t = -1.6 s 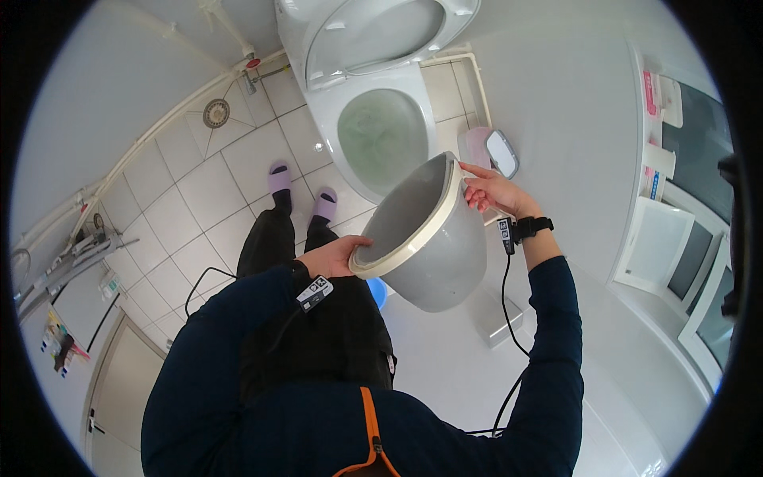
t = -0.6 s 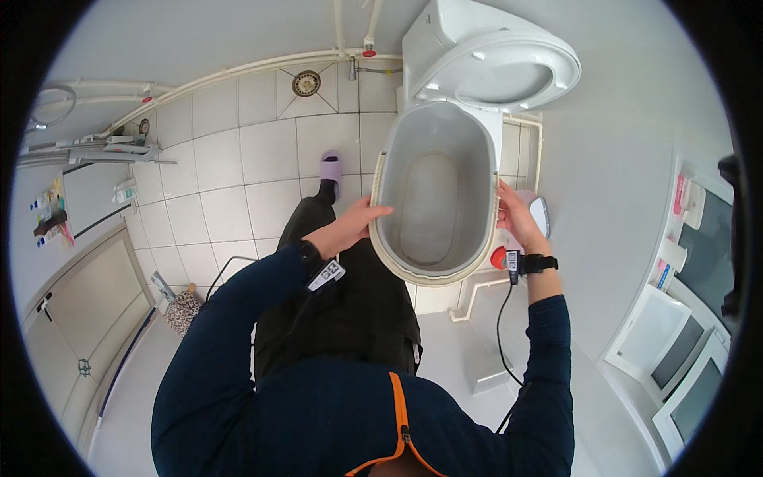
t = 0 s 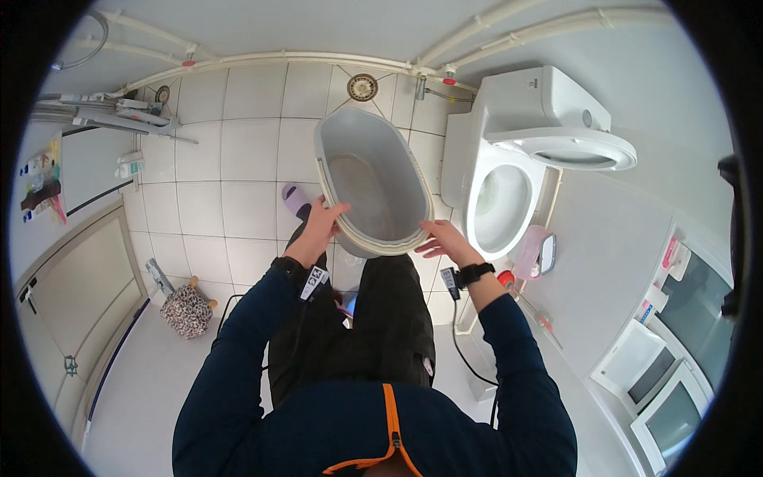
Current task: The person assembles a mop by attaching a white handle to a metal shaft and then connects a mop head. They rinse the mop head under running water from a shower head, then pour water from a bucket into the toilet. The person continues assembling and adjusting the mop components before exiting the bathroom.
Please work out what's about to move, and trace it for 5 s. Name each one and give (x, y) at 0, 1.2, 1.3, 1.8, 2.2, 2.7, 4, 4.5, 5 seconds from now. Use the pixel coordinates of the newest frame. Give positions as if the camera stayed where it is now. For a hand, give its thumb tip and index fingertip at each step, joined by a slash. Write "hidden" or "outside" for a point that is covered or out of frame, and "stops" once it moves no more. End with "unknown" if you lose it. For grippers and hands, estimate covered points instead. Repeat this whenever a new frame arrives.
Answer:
gray plastic bucket: (373, 182) (427, 160) (430, 158) stops
floor squeegee with white and gray grip: (101, 122) (101, 122) (101, 122) (101, 122) (101, 122) (93, 94) (108, 124) (300, 146) (366, 162)
left hand: (348, 206)/(336, 196) (298, 207)/(303, 208) (299, 207)/(303, 207) (265, 194)/(270, 193) (90, 177)/(94, 166) unknown
right hand: (422, 225)/(420, 230) (432, 204)/(432, 207) (437, 203)/(436, 206) (436, 210)/(432, 213) (452, 203)/(450, 204) (336, 257)/(338, 255) (248, 246)/(250, 244) (243, 186)/(230, 198) (295, 203)/(279, 206)

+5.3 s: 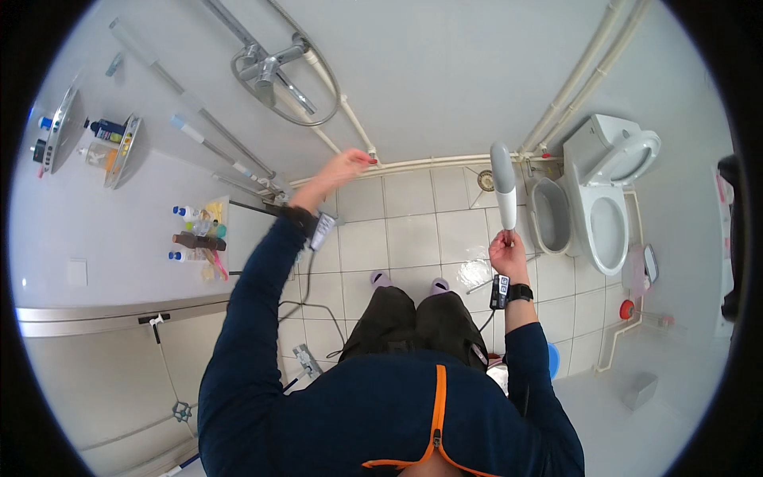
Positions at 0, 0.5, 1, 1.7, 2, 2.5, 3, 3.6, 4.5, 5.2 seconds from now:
floor squeegee with white and gray grip: (509, 236) (496, 240) (412, 216) (414, 234) (324, 257) (342, 255) (352, 290) (235, 272) (415, 303) (424, 341)
gray flat mop with steel pole: (215, 125) (215, 125) (215, 125) (215, 125) (215, 125) (215, 125) (215, 125) (215, 125) (215, 125) (253, 118)
left hand: (364, 165)/(367, 152) (480, 188)/(484, 187) (334, 189)/(334, 209) (347, 258)/(346, 264) (246, 304)/(247, 312) (249, 300)/(248, 301) (282, 303)/(289, 300) (149, 278)/(155, 284) (212, 154)/(206, 141) (272, 135)/(273, 131)
right hand: (514, 230)/(508, 233) (499, 238)/(488, 235) (419, 208)/(416, 215) (427, 225)/(425, 234) (342, 240)/(339, 251) (368, 234)/(369, 244) (399, 274)/(402, 280) (273, 258)/(272, 262) (415, 292)/(410, 294) (430, 335)/(425, 338)

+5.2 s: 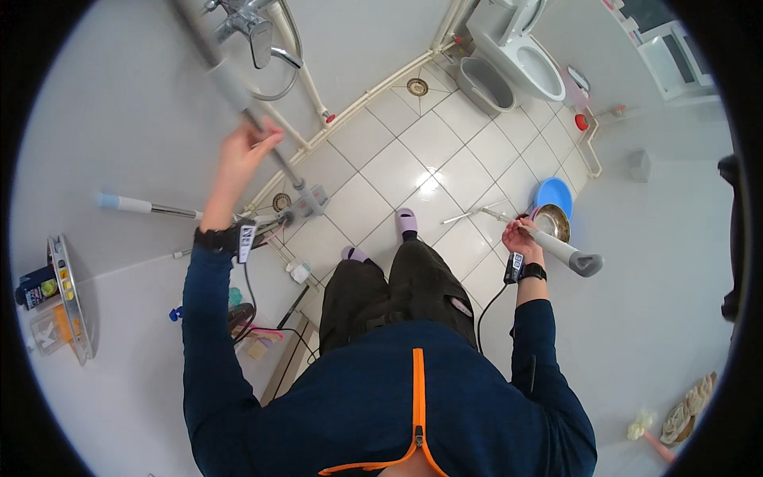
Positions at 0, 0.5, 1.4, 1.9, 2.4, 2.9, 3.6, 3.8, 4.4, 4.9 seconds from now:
floor squeegee with white and gray grip: (522, 227) (523, 217) (514, 193) (414, 291) (287, 362) (289, 300) (269, 370) (268, 374) (266, 372) (246, 348)
gray flat mop with steel pole: (253, 119) (321, 79) (329, 119) (307, 164) stops
left hand: (274, 135)/(270, 130) (331, 67)/(321, 68) (357, 130)/(329, 121) (404, 347)/(401, 332) (246, 426)/(247, 425) (255, 377)/(256, 374) (252, 450)/(261, 452) (246, 456)/(255, 455) (220, 458)/(228, 451) (217, 453)/(220, 446)
right hand: (522, 220)/(522, 224) (526, 209)/(525, 213) (512, 184)/(514, 191) (415, 255)/(415, 259) (299, 319)/(305, 323) (300, 245)/(305, 254) (272, 328)/(278, 334) (273, 328)/(279, 334) (277, 324)/(280, 328) (252, 292)/(255, 296)

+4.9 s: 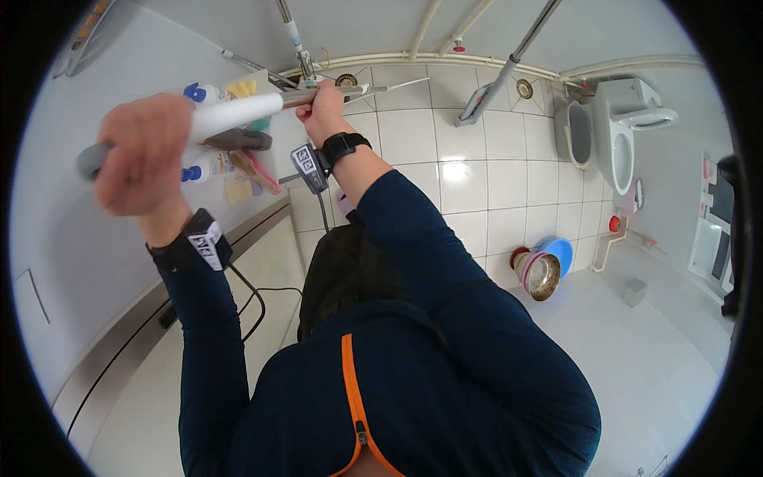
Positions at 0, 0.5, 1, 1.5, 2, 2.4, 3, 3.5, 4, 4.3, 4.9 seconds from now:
floor squeegee with white and gray grip: (296, 98) (266, 136) (246, 109) (273, 81) (282, 92) (284, 127) (267, 150) (387, 189) (482, 254) (459, 228) (281, 124)
left hand: (112, 161)/(126, 171) (56, 130)/(87, 134) unknown
right hand: (319, 85)/(317, 91) (298, 125)/(280, 131) (272, 110)/(264, 113) (300, 86)/(293, 86) (317, 86)/(308, 93) (312, 114)/(305, 127) (294, 139)/(287, 151) (416, 199)/(405, 202) (487, 259)/(483, 258) (468, 234)/(463, 236) (304, 120)/(302, 129)

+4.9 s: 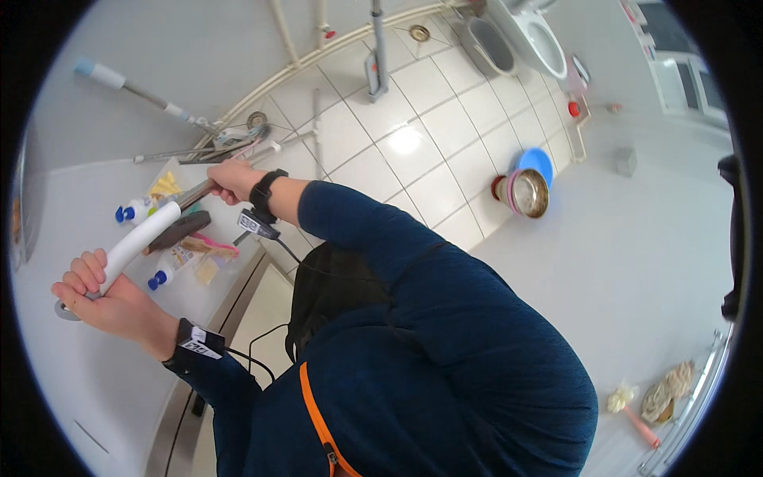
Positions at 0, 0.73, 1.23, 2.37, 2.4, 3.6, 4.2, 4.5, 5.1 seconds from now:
floor squeegee with white and gray grip: (197, 193) (235, 152) (182, 220) (257, 28) (263, 34) stops
frosted glass door: (256, 346) (256, 346) (256, 346) (256, 346) outside (282, 436) (351, 453) (376, 438) (384, 449)
left hand: (58, 285)/(87, 298) (121, 242)/(134, 245) (75, 362)/(87, 342) (201, 397)/(198, 386) (209, 402)/(205, 393) (240, 361)/(249, 369) (383, 442)/(403, 453) (371, 454)/(369, 450) (384, 445)/(388, 449)
right hand: (211, 180)/(212, 188) (246, 141)/(249, 148) (197, 198)/(200, 207) (250, 3)/(251, 8) (253, 12)/(252, 18) (274, 81)/(280, 80) (242, 417)/(209, 415) (269, 448)/(247, 439) (346, 429)/(315, 427)

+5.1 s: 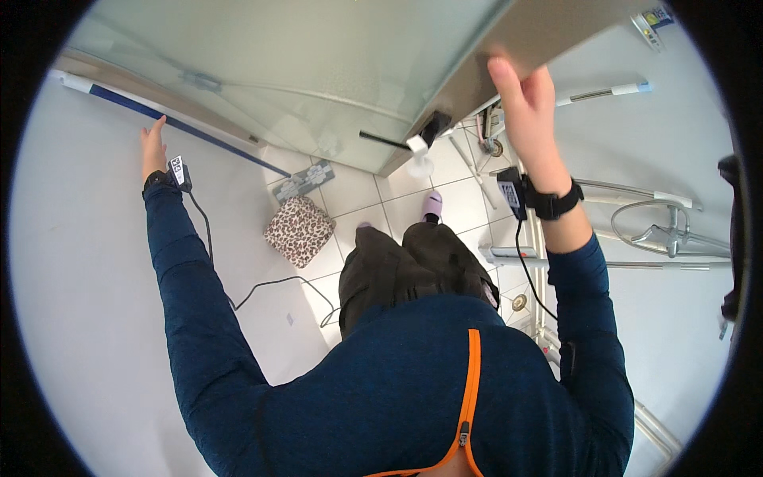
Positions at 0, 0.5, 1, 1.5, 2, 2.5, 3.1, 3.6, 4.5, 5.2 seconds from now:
flat mop with blue pole: (179, 125) (190, 133) (256, 95) (427, 97) (337, 125) (435, 161) (582, 232) (612, 242) (485, 25) outside
frosted glass door: (298, 72) (290, 55) (284, 62) (270, 75) (259, 80) (246, 88) (359, 46) (350, 12) (187, 201) (203, 246)
left hand: (162, 123)/(145, 132) (174, 105)/(160, 117) (267, 82)/(271, 95) (422, 103)/(414, 106) (352, 121)/(351, 135) (428, 176)/(425, 162) (478, 89)/(460, 60) (446, 95)/(431, 76) (279, 302)/(273, 296) (325, 369)/(319, 373)
right hand: (486, 63)/(491, 42) (492, 70)/(491, 53) outside (496, 4)/(489, 7) outside (553, 134)/(482, 172) (669, 251)/(648, 249) (680, 258)/(667, 258) outside unknown

